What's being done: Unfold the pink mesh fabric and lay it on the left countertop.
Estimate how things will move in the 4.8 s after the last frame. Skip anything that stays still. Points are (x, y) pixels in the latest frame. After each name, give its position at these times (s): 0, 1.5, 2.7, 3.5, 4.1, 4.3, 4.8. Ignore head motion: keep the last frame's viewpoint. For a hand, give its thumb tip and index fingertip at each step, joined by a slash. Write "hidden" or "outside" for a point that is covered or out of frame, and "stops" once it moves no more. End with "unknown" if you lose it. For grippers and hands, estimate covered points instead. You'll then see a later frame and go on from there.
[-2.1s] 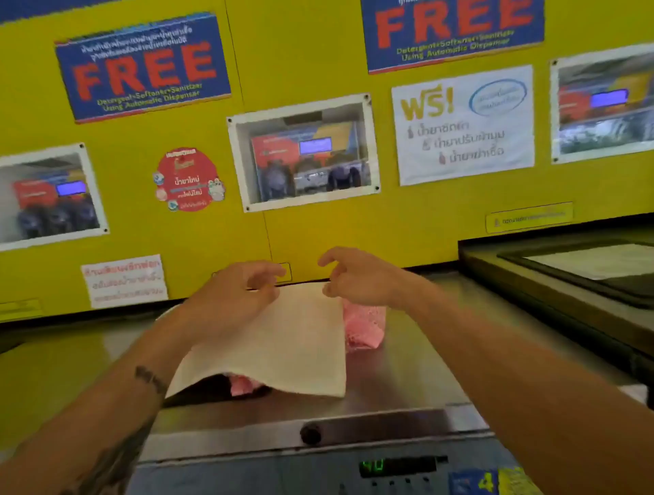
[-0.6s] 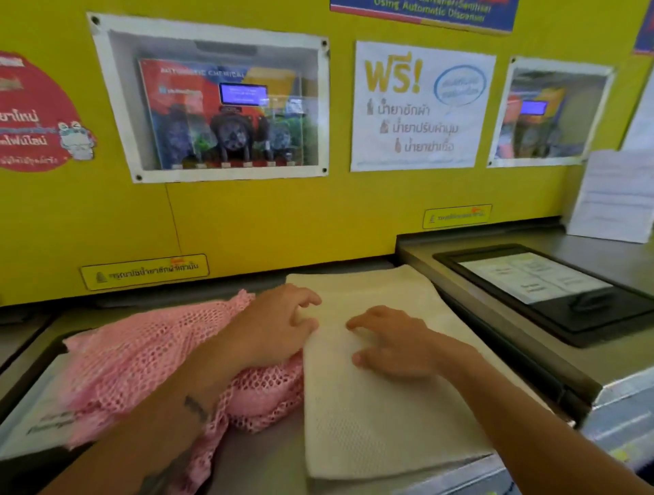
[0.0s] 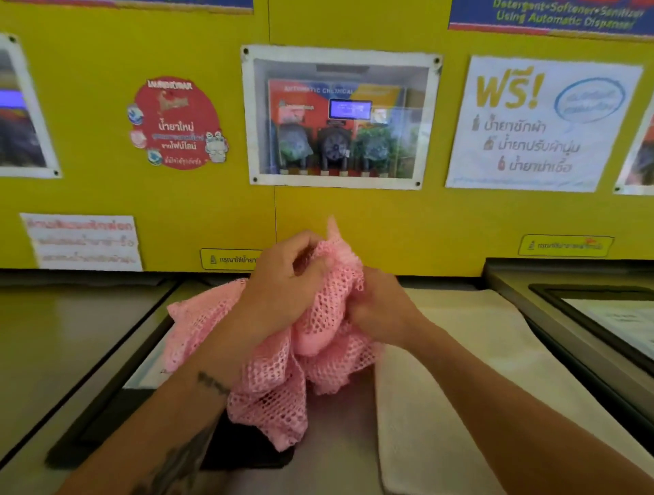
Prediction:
pink mesh fabric: (230, 362) (269, 359) (213, 331) (222, 309) (248, 328) (234, 319) (233, 348)
pink mesh fabric: (329, 311) (455, 310) stops
left hand: (332, 257)/(334, 260) (237, 288)/(250, 286) (110, 313)/(131, 280) (62, 311)/(80, 297) (173, 349)/(189, 315) (154, 342)/(179, 313) (82, 283)/(106, 295)
right hand: (342, 300)/(335, 294) (289, 340)/(291, 285) (251, 349)/(244, 316) (270, 311)/(269, 320) (209, 393)/(213, 348) (249, 343)/(254, 347) (281, 305)/(259, 298)

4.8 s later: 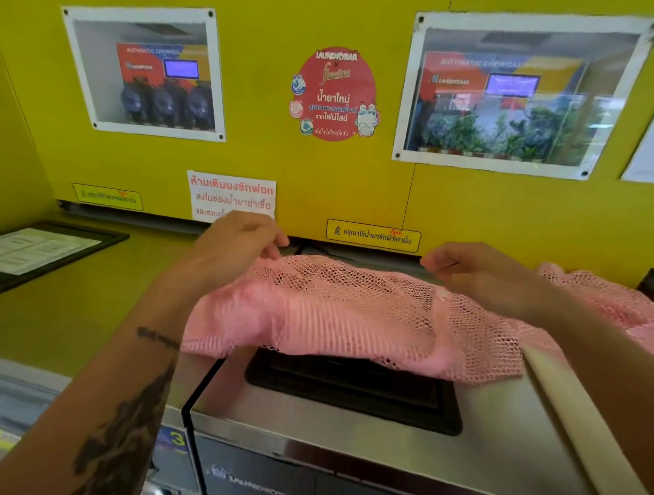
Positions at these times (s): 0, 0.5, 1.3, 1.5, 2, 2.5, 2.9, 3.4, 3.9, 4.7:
pink mesh fabric: (342, 316) (313, 329) (265, 307) (262, 304) (254, 305) (291, 331) (309, 331) (324, 361) (322, 371) (314, 364)
left hand: (277, 233)/(292, 247) (345, 292)/(334, 319) (341, 289)/(332, 277) (310, 268)/(308, 286) (298, 258)/(297, 255) (353, 283)/(354, 287) (415, 416)/(431, 340) (465, 393)/(457, 400) (318, 341)/(296, 307) (204, 284)/(203, 276)
right hand: (439, 281)/(419, 271) (410, 322)/(417, 323) (374, 302)/(366, 256) (364, 297)/(358, 259) (335, 299)/(324, 296) (474, 318)/(452, 312) (451, 337)/(426, 316) (429, 336)/(421, 309) (370, 336)/(372, 287) (343, 308)/(353, 282)

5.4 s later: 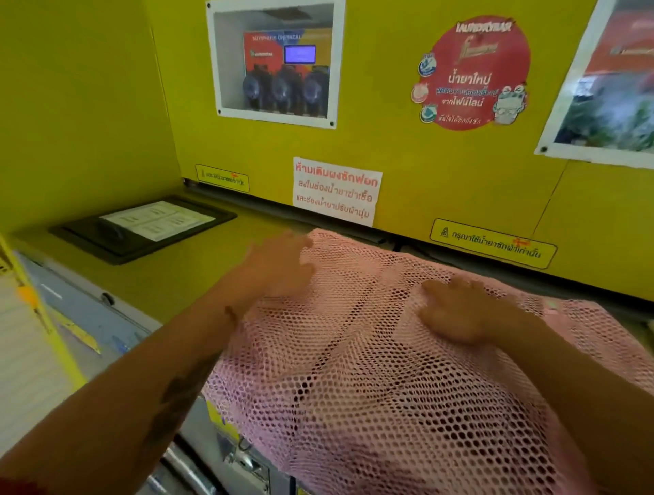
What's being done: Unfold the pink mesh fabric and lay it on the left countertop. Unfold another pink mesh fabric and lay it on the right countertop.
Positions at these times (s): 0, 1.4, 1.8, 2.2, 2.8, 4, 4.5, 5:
pink mesh fabric: outside outside outside outside outside outside outside (642, 459)
left hand: (317, 265)/(314, 240) (509, 344)/(515, 312) outside outside (579, 268)/(606, 270) (495, 288)/(522, 265) (577, 365)/(516, 297) (486, 353)/(515, 376)
right hand: (406, 306)/(419, 278) (563, 369)/(560, 318) outside outside outside outside (583, 288)/(556, 280) (448, 282)/(425, 287)

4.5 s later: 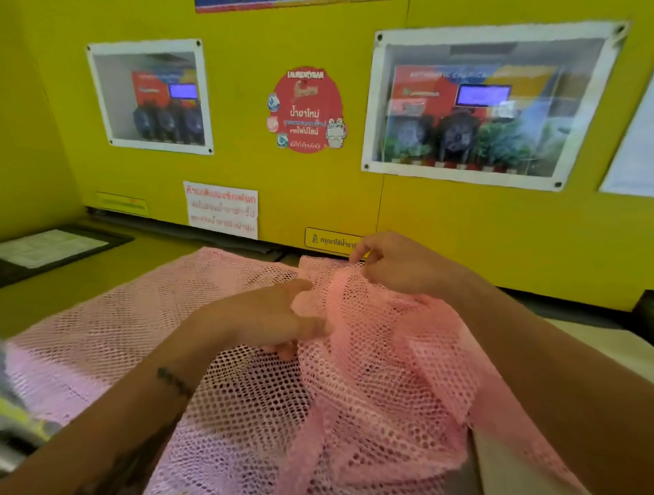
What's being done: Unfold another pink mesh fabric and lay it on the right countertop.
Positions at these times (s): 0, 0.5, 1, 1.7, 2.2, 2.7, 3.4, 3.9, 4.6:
pink mesh fabric: (393, 373) (335, 379) (202, 335) (193, 339) (208, 352) (223, 356) (211, 355) (249, 365) (266, 366)
left hand: (336, 326)/(321, 282) (259, 323)/(263, 335) (71, 283)/(95, 287) (181, 306)/(184, 294) (223, 311)/(226, 290) (303, 321)/(305, 309) (342, 338)/(337, 346) (325, 376)/(332, 387) (393, 398)/(397, 394)
right hand: (362, 270)/(347, 266) (296, 279)/(283, 286) (237, 231)/(241, 225) (200, 270)/(195, 261) (358, 315)/(362, 320) (331, 298)/(331, 267) (357, 321)/(348, 309) (409, 277)/(411, 272) (428, 309)/(410, 304)

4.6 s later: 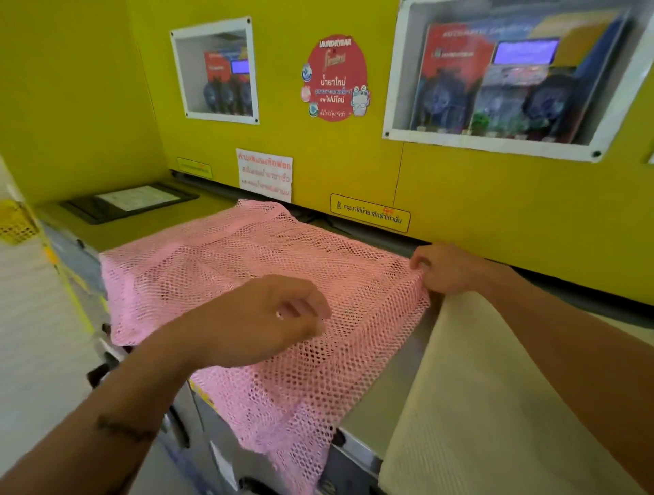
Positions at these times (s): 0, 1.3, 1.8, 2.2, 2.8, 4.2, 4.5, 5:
pink mesh fabric: (261, 296) (257, 294) (268, 295) (263, 295) (258, 300) (198, 288) (199, 288) (205, 285)
left hand: (326, 320)/(333, 320) (385, 326)/(385, 297) (387, 326)/(391, 303) (392, 334)/(390, 301) (395, 339)/(391, 305) (102, 253)/(113, 245) (91, 244)/(104, 240) (191, 254)/(200, 245)
right hand: (426, 277)/(411, 271) (414, 283)/(402, 260) (443, 250)/(440, 232) (422, 276)/(415, 258) (423, 270)/(413, 261) (198, 258)/(215, 241) (197, 255)/(213, 241) (251, 266)/(272, 249)

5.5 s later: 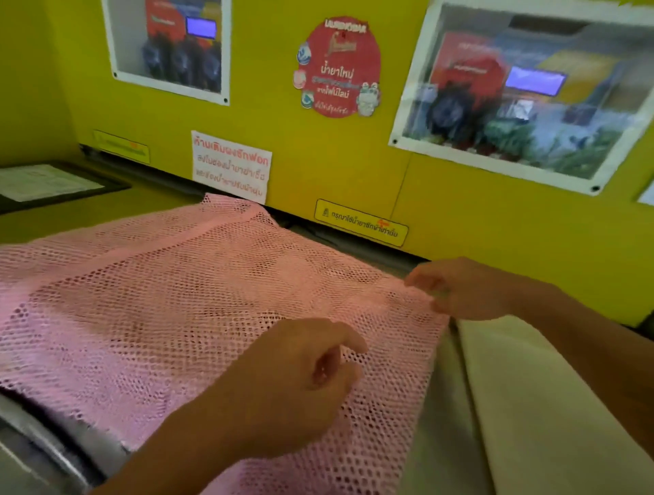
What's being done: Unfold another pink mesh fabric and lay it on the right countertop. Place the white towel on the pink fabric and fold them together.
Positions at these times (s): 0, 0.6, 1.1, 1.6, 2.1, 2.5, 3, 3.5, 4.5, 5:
white mesh towel: (562, 424) (562, 424) (562, 424) (562, 424) (562, 424) (562, 424) (562, 424) (562, 424) (427, 348) (161, 243)
pink mesh fabric: (225, 342) (223, 332) (212, 322) (153, 293) (107, 277) (82, 272) (105, 287) stops
pink mesh fabric: (220, 332) (258, 331) (211, 318) (109, 278) (78, 264) (62, 261) (100, 282) stops
left hand: (365, 364)/(373, 345) (390, 390)/(415, 313) (236, 377)/(294, 382) (49, 294)/(69, 285) (16, 215)/(43, 197) (149, 253)/(158, 232) (216, 237)/(221, 217) outside/(588, 421) (342, 339)/(358, 327) (16, 251)/(55, 235)
right hand: (431, 306)/(405, 286) (408, 302)/(373, 285) (354, 231)/(330, 218) (236, 186)/(219, 179) (203, 193)/(194, 174) (200, 241)/(213, 233) (301, 242)/(296, 229) (559, 392)/(537, 348) (467, 289)/(442, 271) (245, 198)/(226, 178)

